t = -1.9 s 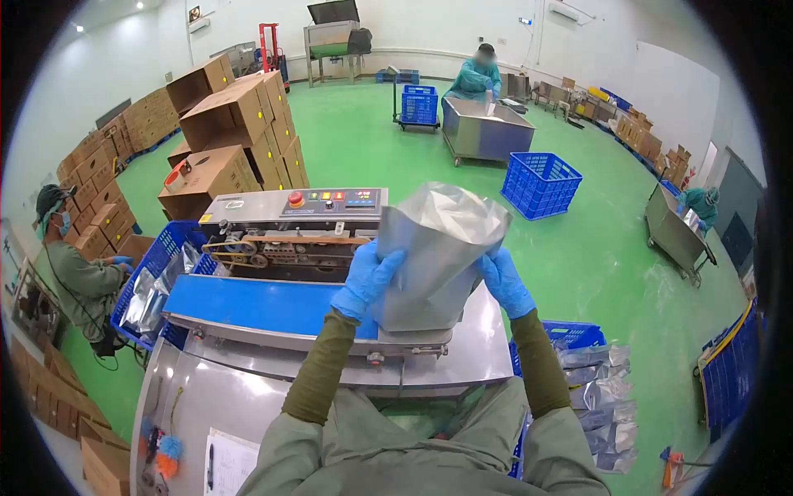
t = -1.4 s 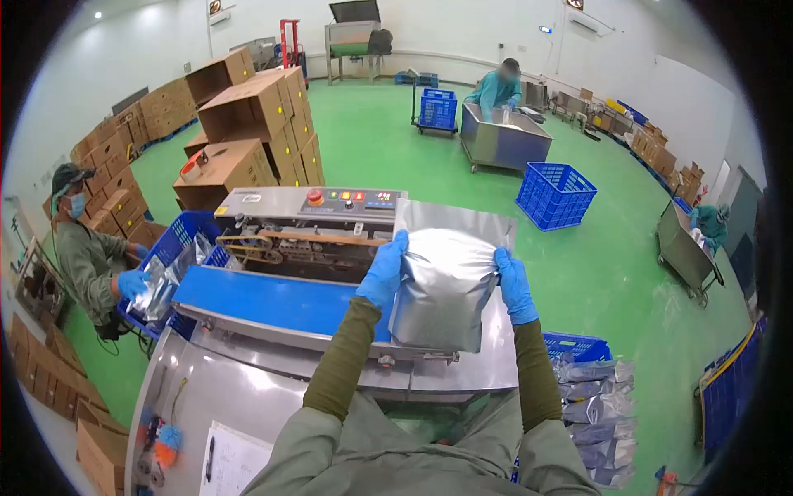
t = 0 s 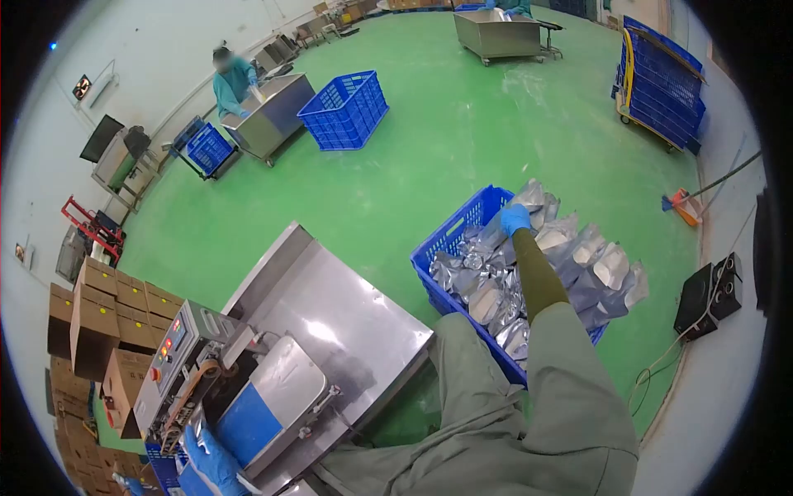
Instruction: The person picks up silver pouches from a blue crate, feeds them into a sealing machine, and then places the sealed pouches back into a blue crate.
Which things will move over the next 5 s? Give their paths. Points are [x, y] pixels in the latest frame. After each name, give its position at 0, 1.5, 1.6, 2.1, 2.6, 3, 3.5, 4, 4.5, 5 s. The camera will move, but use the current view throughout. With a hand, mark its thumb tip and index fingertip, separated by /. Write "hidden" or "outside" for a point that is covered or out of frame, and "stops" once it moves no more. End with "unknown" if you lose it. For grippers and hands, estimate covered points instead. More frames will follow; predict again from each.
silver foil pouch: [503, 228] [218, 431] [227, 412] [224, 339] [201, 375] [153, 411] [166, 436] [245, 422] [232, 432] [232, 441]
left hand: [201, 434]/[188, 428] [229, 371]/[222, 362] [226, 377]/[215, 370] [260, 378]/[239, 371] [216, 350]/[201, 342] [179, 399]/[181, 389] [185, 404]/[200, 398] [230, 383]/[243, 381] [213, 398]/[227, 399] [214, 442]/[192, 434]
right hand: [499, 206]/[505, 213] [222, 350]/[218, 340] [248, 320]/[246, 307] [298, 276]/[288, 263] [250, 305]/[246, 286] [237, 317]/[233, 312] [214, 338]/[222, 331] [255, 331]/[267, 341] [238, 348]/[252, 358] [419, 319]/[432, 325]

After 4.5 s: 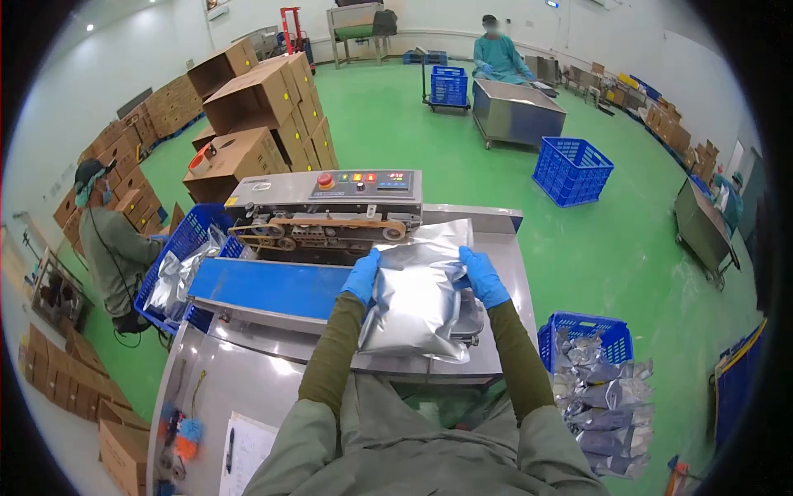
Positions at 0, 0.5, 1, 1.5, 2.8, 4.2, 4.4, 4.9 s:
silver foil pouch: [418, 295] [381, 297] [331, 309] [265, 285] hidden hidden hidden hidden
silver foil pouch: [612, 372] [612, 372] [632, 372] [632, 288] [462, 258] [191, 273] stops
silver foil pouch: [612, 396] [612, 396] [612, 396] [612, 396] [612, 396] [612, 396] [623, 395] [626, 347]
left hand: [375, 251]/[384, 263] [350, 281]/[336, 255] [360, 252]/[347, 263] [437, 252]/[432, 257] [413, 221]/[428, 233] [465, 301]/[458, 278] [481, 314]/[476, 294] [474, 301]/[476, 287]
right hand: [462, 248]/[455, 263] [564, 352]/[561, 363] [632, 347]/[631, 345] [667, 268]/[669, 275] [518, 238]/[507, 244] [616, 383]/[633, 382] [619, 384]/[624, 391] [663, 303]/[670, 306]

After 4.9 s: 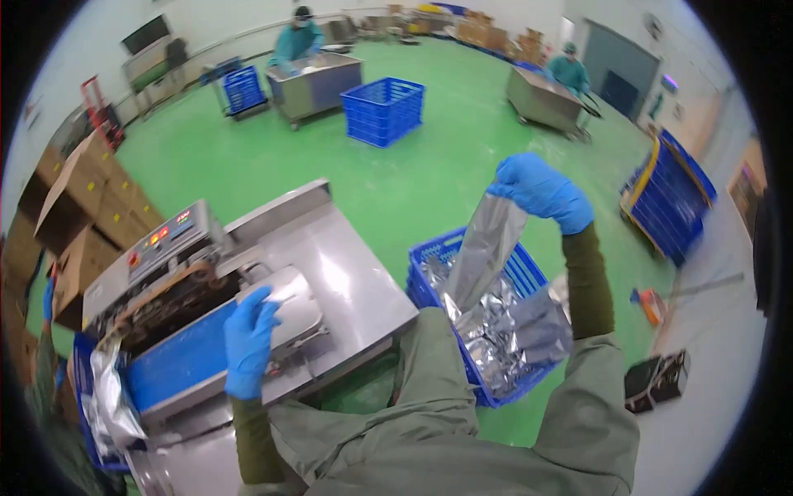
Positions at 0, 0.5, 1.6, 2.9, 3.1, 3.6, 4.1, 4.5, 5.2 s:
silver foil pouch: [486, 250] [248, 251] [243, 262] [243, 340] [243, 340] [124, 393] [96, 419] [82, 420] [58, 418]
silver foil pouch: [540, 308] [540, 308] [540, 308] [540, 308] [540, 308] [496, 300] [392, 279] [224, 240] [191, 270]
left hand: [268, 307]/[267, 292] [185, 261]/[182, 245] [188, 268]/[205, 279] [203, 327]/[174, 302] [351, 323]/[328, 287] [191, 365]/[157, 353] [139, 397]/[121, 389] [111, 396]/[103, 395] [174, 288]/[173, 275]
right hand: [491, 192]/[504, 190] [266, 210]/[263, 197] [286, 228]/[287, 235] [306, 310]/[291, 323] [374, 289]/[338, 292] [538, 294]/[546, 291] [502, 238]/[524, 256] [303, 144]/[318, 137] [249, 235]/[238, 209]

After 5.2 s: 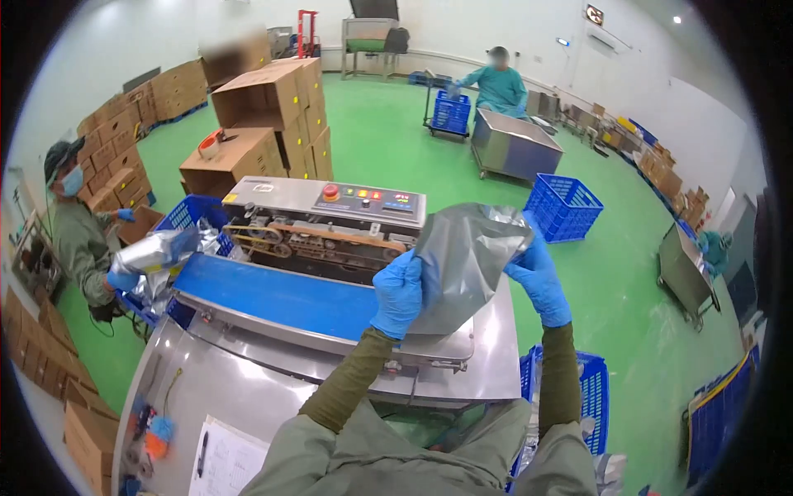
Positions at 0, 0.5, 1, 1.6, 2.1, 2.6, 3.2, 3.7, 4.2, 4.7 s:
silver foil pouch: [462, 265] [480, 280] [463, 286] [412, 318] [418, 330] [418, 330] [418, 330] hidden hidden hidden
silver foil pouch: [597, 467] [597, 467] [597, 467] [597, 467] [597, 467] [581, 470] [573, 305] [497, 286] [496, 288] [465, 318]
left hand: [417, 262]/[417, 250] [432, 251]/[436, 243] [428, 243]/[441, 256] [373, 262]/[379, 280] [484, 354]/[490, 322] [457, 344]/[447, 350] [508, 297]/[501, 267] [465, 258]/[463, 250] [450, 263]/[448, 268] [426, 267]/[431, 280]
right hand: [504, 270]/[507, 244] [520, 281]/[518, 277] [522, 263]/[507, 273] [461, 275]/[454, 295] [527, 354]/[491, 334] [597, 465]/[600, 465] [630, 320]/[626, 313] [529, 292]/[527, 292] [533, 277]/[523, 280] [514, 278]/[501, 289]

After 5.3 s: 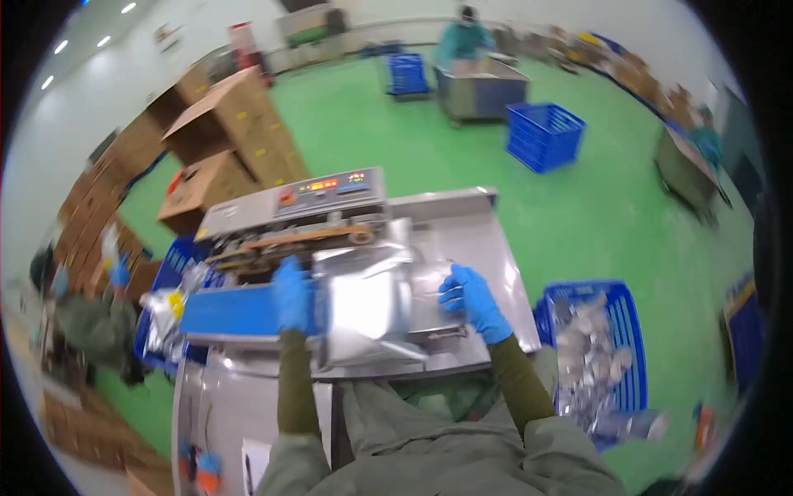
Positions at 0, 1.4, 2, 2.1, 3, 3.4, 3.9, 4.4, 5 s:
silver foil pouch: [364, 301] [146, 333] [146, 333] [146, 333] hidden hidden hidden hidden hidden
silver foil pouch: [632, 425] [534, 251] [442, 248] [441, 247] [391, 295] [436, 306] [410, 332] [173, 305] [173, 305]
silver foil pouch: hidden hidden hidden hidden hidden hidden [633, 363] [624, 361] [595, 266]
left hand: [305, 263]/[308, 271] [464, 248]/[457, 214] [394, 235]/[396, 229] [403, 232]/[405, 225] [349, 248]/[366, 269] [386, 311]/[366, 279] [379, 309]/[372, 322] [428, 319]/[418, 329] [536, 272]/[524, 237]
right hand: [452, 269]/[442, 282] [607, 251]/[601, 248] [496, 235]/[491, 233] [495, 232]/[488, 230] [440, 242]/[438, 259] [469, 311]/[445, 318] [616, 371]/[615, 378] [617, 380]/[619, 381] [670, 222]/[663, 246]

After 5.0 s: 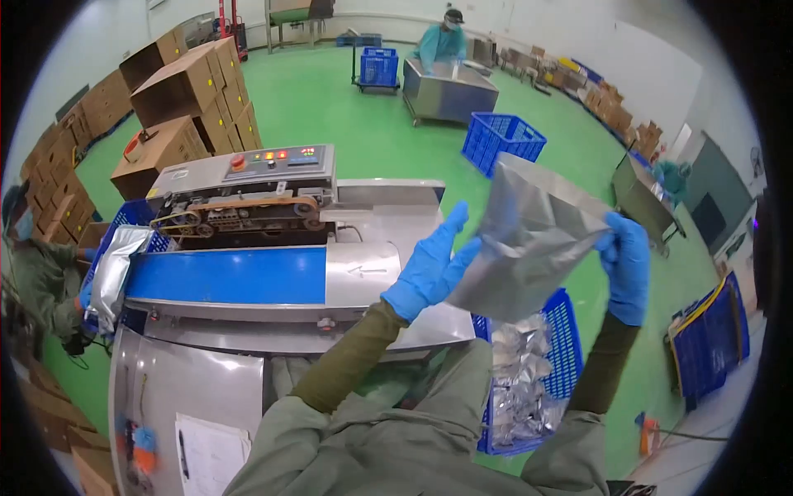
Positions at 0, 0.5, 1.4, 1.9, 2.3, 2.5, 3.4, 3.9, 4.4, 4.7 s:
silver foil pouch: [527, 241] [372, 220] [353, 277] [292, 280] [342, 291] [342, 291] [342, 291] hidden hidden hidden
silver foil pouch: [563, 408] [563, 408] [563, 408] [563, 408] [563, 408] [561, 407] [593, 281] [367, 221] [360, 221] [367, 217]
left hand: [469, 248]/[460, 215] [312, 213]/[319, 214] [314, 233]/[321, 243] [252, 231]/[245, 231] [462, 318]/[467, 284] [428, 282]/[409, 252] [499, 278]/[499, 260] [315, 202]/[323, 217] [309, 188]/[317, 208] [324, 198]/[325, 213]
right hand: [611, 214]/[602, 236] [438, 234]/[443, 236] [402, 227]/[394, 242] [393, 248]/[379, 262] [527, 315]/[498, 298] [550, 410]/[551, 413] [635, 283]/[619, 307] [426, 228]/[425, 220] [433, 196]/[426, 201] [426, 209]/[424, 214]

